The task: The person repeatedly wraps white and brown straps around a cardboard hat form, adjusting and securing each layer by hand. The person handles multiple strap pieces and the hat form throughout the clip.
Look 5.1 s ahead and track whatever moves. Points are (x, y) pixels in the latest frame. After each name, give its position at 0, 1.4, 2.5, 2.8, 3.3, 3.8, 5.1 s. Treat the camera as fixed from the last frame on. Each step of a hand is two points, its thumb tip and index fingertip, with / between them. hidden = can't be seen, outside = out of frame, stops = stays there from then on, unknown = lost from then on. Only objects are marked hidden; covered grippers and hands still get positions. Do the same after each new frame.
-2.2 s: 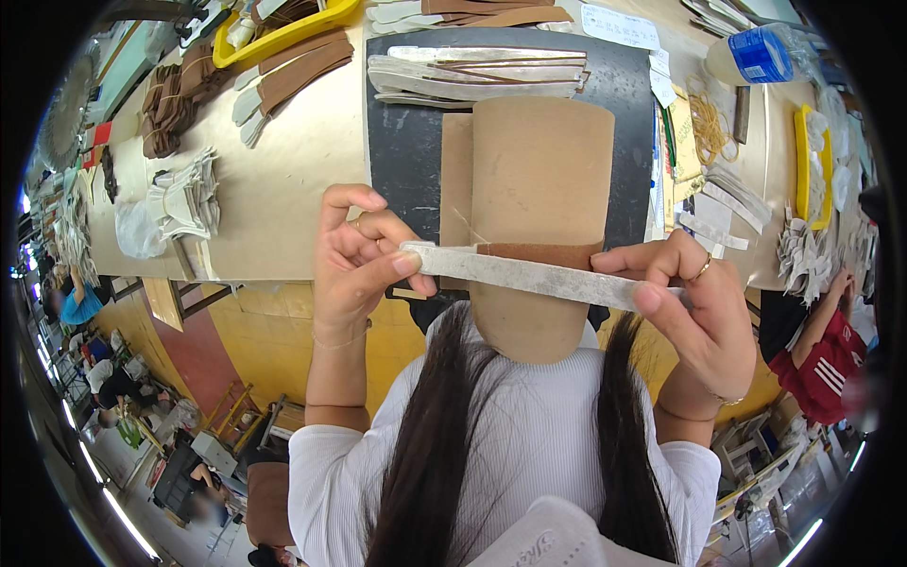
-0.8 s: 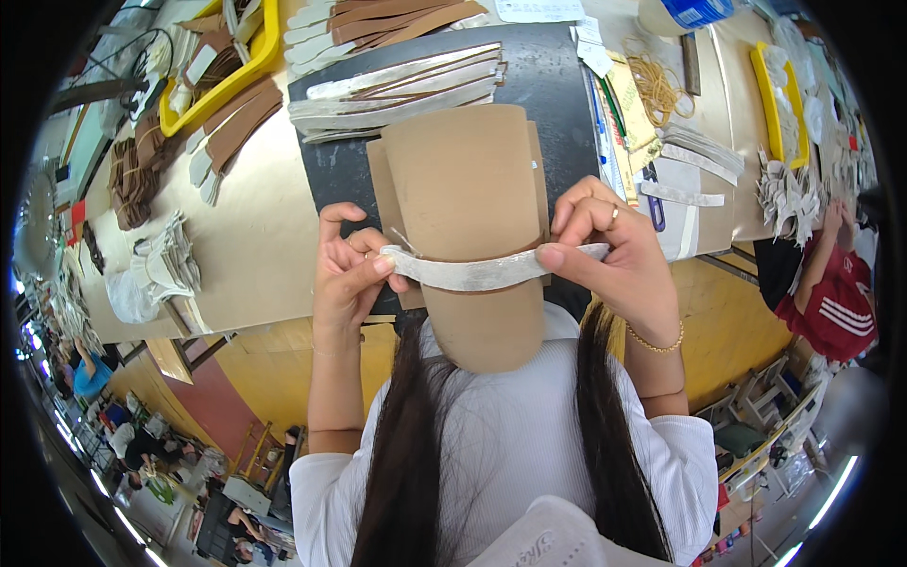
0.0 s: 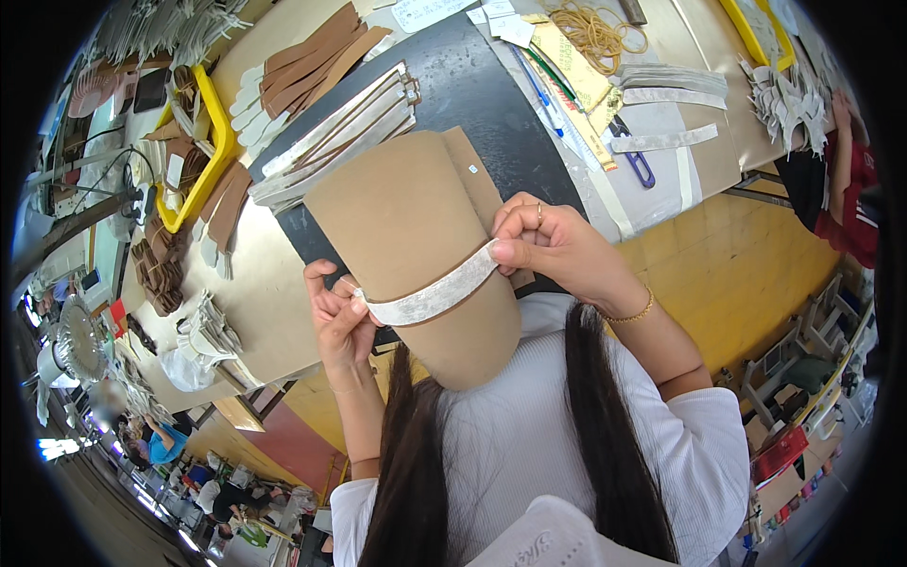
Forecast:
white strip: (432, 299) (453, 277) (325, 163) hidden hidden hidden hidden
white strip: (663, 140) (663, 140) (663, 140) (663, 140) (684, 133) (644, 146) (629, 130)
brown strap with grey tab: hidden hidden hidden hidden hidden (287, 47) (309, 38)
left hand: (359, 298)/(327, 260) (365, 311)/(351, 281) (245, 184)/(249, 177) (240, 80)/(238, 70) (247, 72)/(247, 62) (180, 126)/(183, 116) (263, 52)/(259, 42)
right hand: (496, 250)/(499, 255) (562, 249)/(527, 163) (648, 123)/(635, 105) (660, 133)/(656, 122) (659, 147)/(653, 126) (665, 145)/(663, 132) (654, 133)/(655, 128)

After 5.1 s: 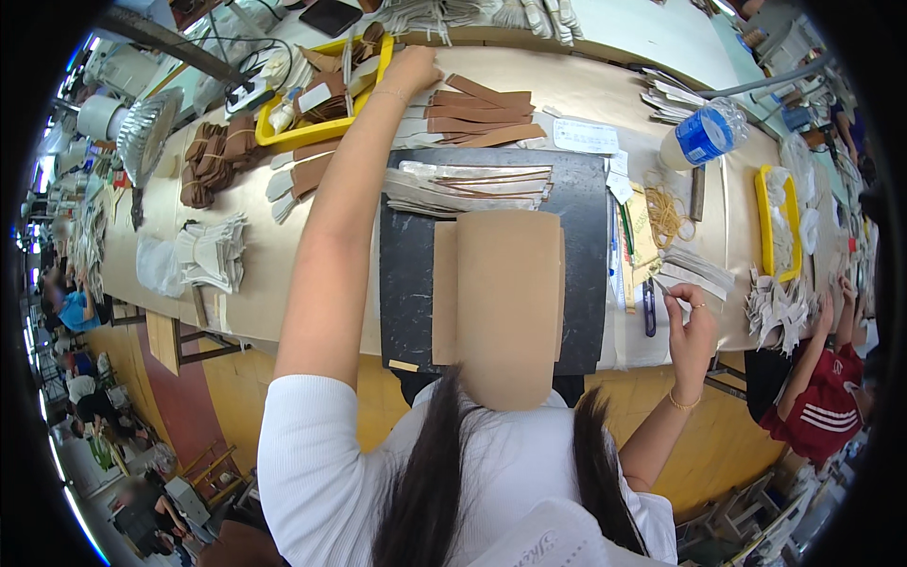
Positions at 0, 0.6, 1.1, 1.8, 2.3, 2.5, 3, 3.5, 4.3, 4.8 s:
white strip: (662, 288) (658, 283) (654, 286) (631, 305) (619, 282) (654, 281) (696, 299) (469, 400) (448, 366) (483, 349)
brown strap with grey tab: (479, 91) (478, 72) (473, 52) (459, 82) (459, 82) (459, 82) (459, 82) (459, 82) (459, 82) hidden
brown strap with grey tab: hidden hidden hidden hidden (450, 84) (519, 50) (523, 338) (521, 330) (478, 320) (519, 326)
left hand: (431, 70)/(432, 59) (421, 39)/(430, 36) (418, 42)/(425, 36) (416, 80)/(413, 79) (415, 71)/(418, 68) (475, 39)/(481, 25) (469, 323)/(481, 310) (445, 296)/(474, 302) (467, 328)/(480, 308) (453, 317)/(459, 296)
right hand: (673, 296)/(675, 293) (665, 287)/(666, 283) (663, 289)/(663, 284) (659, 285)/(663, 280) (659, 269)/(660, 257) (676, 278)/(675, 267) (704, 286)/(708, 271) (535, 346)/(542, 345) (516, 333)/(528, 333) (538, 346)/(547, 341)

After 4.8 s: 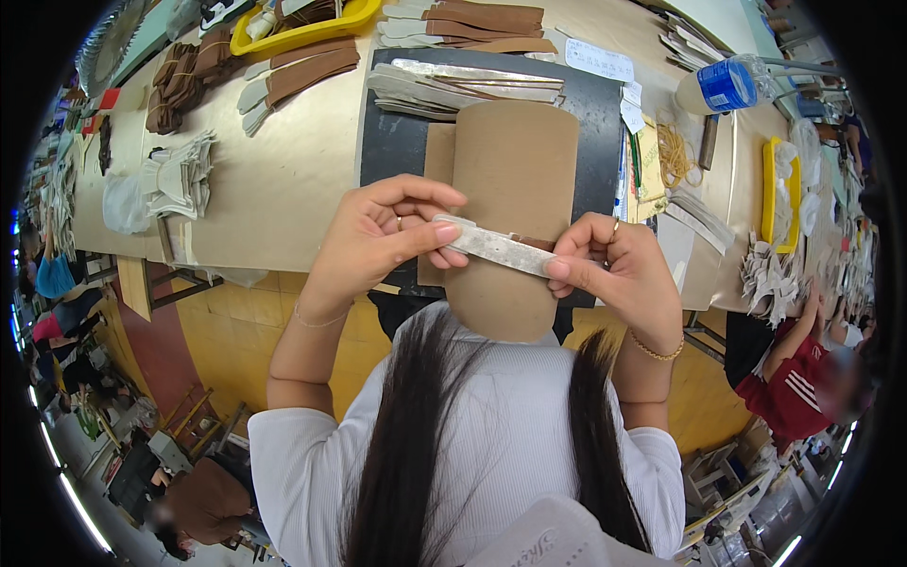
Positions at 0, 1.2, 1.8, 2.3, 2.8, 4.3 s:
brown strap with grey tab: (527, 241) (520, 239) (511, 232) (509, 233) (508, 232) (511, 248)
left hand: (450, 226)/(458, 202) (455, 224)/(435, 181) (424, 214)/(406, 173) (437, 213)/(417, 174) (431, 212)/(413, 172) (422, 219)/(406, 179)
right hand: (549, 266)/(558, 263) (542, 258)/(568, 266) (556, 254)/(566, 254) (554, 251)/(573, 257) (555, 250)/(570, 253) (625, 221)/(623, 224)

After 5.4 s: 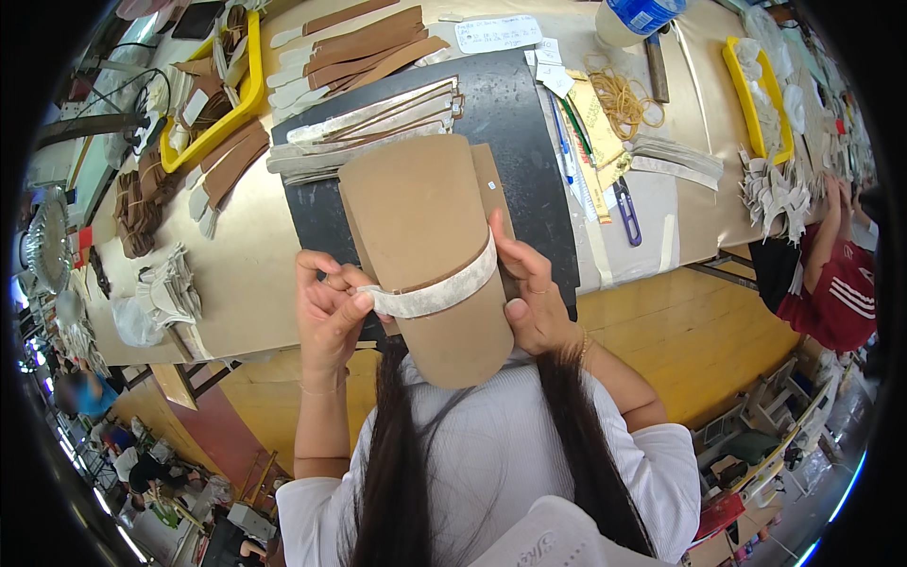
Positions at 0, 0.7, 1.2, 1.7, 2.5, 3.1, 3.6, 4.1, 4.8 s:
white strip: (442, 295) (391, 156) (355, 128) stops
brown strap with grey tab: (445, 279) (383, 142) hidden hidden hidden hidden hidden hidden hidden
white strip: hidden hidden hidden hidden hidden hidden (662, 152) (701, 137) (728, 175)
brown strap with grey tab: hidden hidden hidden hidden hidden (232, 166) (232, 166) (229, 167) (485, 269)
left hand: (366, 294)/(333, 262) (261, 192)/(267, 165) (282, 133)/(283, 126) (269, 42)/(268, 35) (254, 41)/(250, 21) (164, 192)/(156, 181) (217, 216)/(208, 214) (193, 212)/(190, 207) (377, 286)/(385, 265)
right hand: (506, 302)/(506, 237) (533, 115)/(538, 46) (523, 97)/(521, 73) (531, 175)/(529, 161) (577, 169)/(576, 158) (662, 178)/(660, 159) (668, 176)/(672, 166) (710, 157)/(709, 147) (740, 158)/(727, 142)

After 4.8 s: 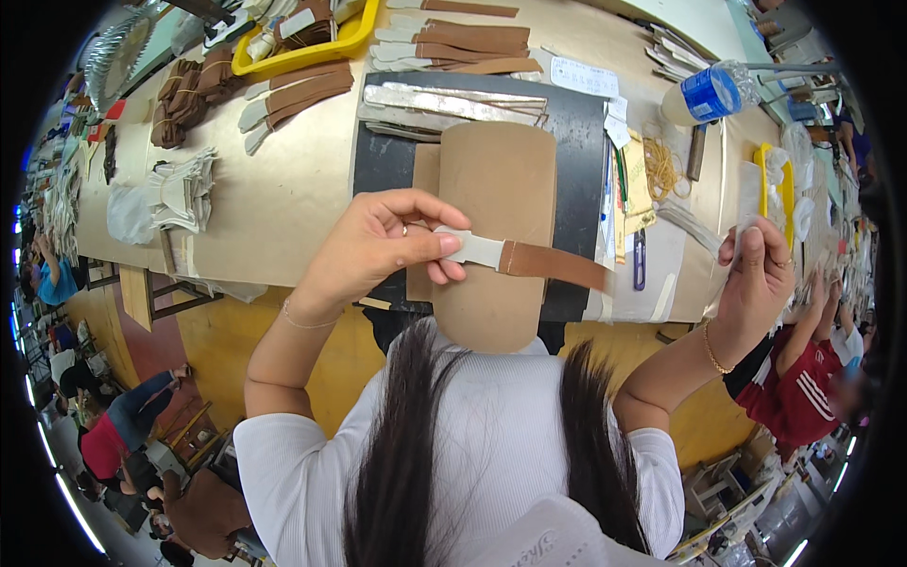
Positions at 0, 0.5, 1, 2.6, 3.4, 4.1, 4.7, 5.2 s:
white strip: (740, 241) (502, 265) (494, 261) (483, 278) (468, 277) (458, 278) (484, 260) (524, 250)
brown strap with grey tab: (531, 261) (516, 249) (520, 249) (505, 263) (479, 262) (467, 263) (493, 245) (540, 237)
left hand: (452, 236)/(461, 221) (425, 205)/(462, 231) (429, 214)/(466, 234) (427, 253)/(412, 206) (401, 237)/(388, 191) (406, 234)/(390, 190) (392, 247)/(378, 207) (417, 248)/(389, 205)
right hand: (752, 230)/(745, 217) (528, 260)/(545, 263) (518, 253)/(535, 263) (534, 277)/(554, 275) (553, 265)/(553, 275) (529, 259)/(535, 276) (639, 236)/(633, 227) (462, 357)/(454, 262)

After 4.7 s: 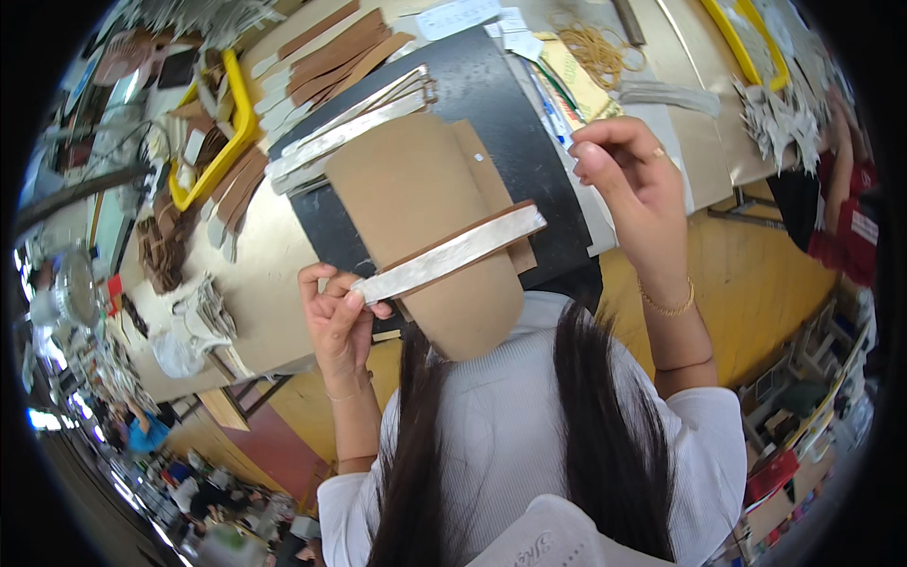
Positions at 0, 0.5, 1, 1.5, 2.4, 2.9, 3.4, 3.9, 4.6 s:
white strip: (453, 255) (479, 230) (449, 265) (402, 148) (350, 131) stops
brown strap with grey tab: (456, 235) (480, 211) (440, 247) (412, 120) hidden hidden hidden hidden hidden
white strip: hidden hidden hidden hidden (651, 98) (694, 97) (767, 80) (752, 112) (431, 283)
brown strap with grey tab: hidden hidden hidden (227, 189) (227, 189) (227, 189) (220, 201) (447, 250) (450, 259)
left hand: (356, 295)/(330, 266) (374, 286)/(335, 261) (376, 284)/(347, 251) (263, 203)/(269, 180) (242, 187)/(242, 175) (226, 220)/(215, 221) (205, 223)/(203, 223) (344, 270)/(347, 245) (351, 272)/(407, 266)
right hand: (575, 160)/(568, 151) (451, 373)/(393, 294) (522, 275)/(507, 186) (667, 135)/(602, 102) (663, 110)/(665, 106) (729, 94)/(723, 80) (766, 97)/(780, 69) (774, 99)/(759, 71) (456, 274)/(482, 266)

